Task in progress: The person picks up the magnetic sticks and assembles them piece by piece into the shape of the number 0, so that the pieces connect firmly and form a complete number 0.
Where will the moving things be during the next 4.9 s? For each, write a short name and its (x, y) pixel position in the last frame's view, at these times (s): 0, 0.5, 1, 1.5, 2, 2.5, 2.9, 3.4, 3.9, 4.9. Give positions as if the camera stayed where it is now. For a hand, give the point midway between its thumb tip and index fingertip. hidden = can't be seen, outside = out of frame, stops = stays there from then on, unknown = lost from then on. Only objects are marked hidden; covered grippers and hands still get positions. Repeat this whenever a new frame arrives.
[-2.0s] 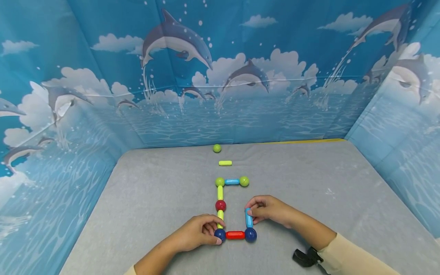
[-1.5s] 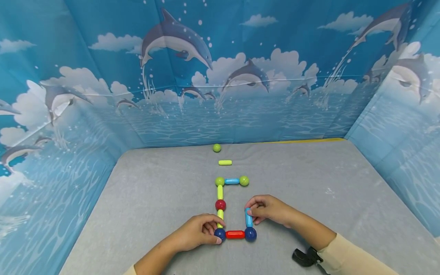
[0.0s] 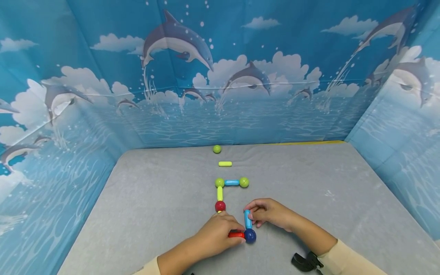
right hand: (253, 212) (253, 213) (252, 215) (254, 205) (249, 182) (239, 166) (232, 156) (230, 149) (226, 147) (225, 150)

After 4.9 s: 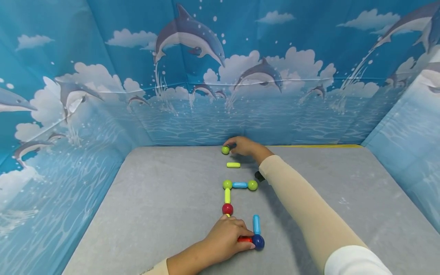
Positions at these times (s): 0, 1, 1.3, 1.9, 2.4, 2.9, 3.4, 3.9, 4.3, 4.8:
green magnetic ball: (225, 150) (246, 157) (257, 161) (270, 176) (271, 192) (261, 205) (257, 210) stops
right hand: (234, 150) (252, 156) (262, 161) (276, 177) (278, 191) (267, 205) (263, 209) (261, 208) stops

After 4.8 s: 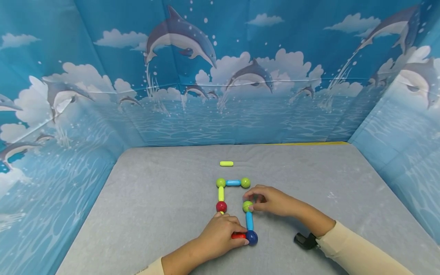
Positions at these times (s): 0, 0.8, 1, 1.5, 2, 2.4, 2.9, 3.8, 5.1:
yellow-green magnetic stick: (227, 163) (227, 163) (227, 163) (227, 163) (226, 163) (226, 164) (226, 164) (236, 164) (259, 179)
right hand: (254, 203) (245, 172) (243, 167) (238, 163) (236, 163) (236, 164) (236, 165) (246, 165) (266, 174)

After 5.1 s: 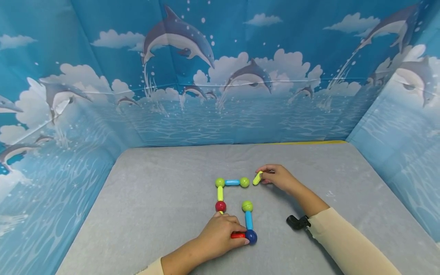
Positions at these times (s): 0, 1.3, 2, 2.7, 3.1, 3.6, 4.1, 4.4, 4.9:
yellow-green magnetic stick: (258, 178) (247, 192) stops
left hand: (255, 237) (255, 237) (257, 238) (256, 237) (252, 228) (235, 205) (228, 204) stops
right hand: (265, 173) (254, 185) (255, 193) (255, 194) (255, 191) (252, 197) (252, 203) stops

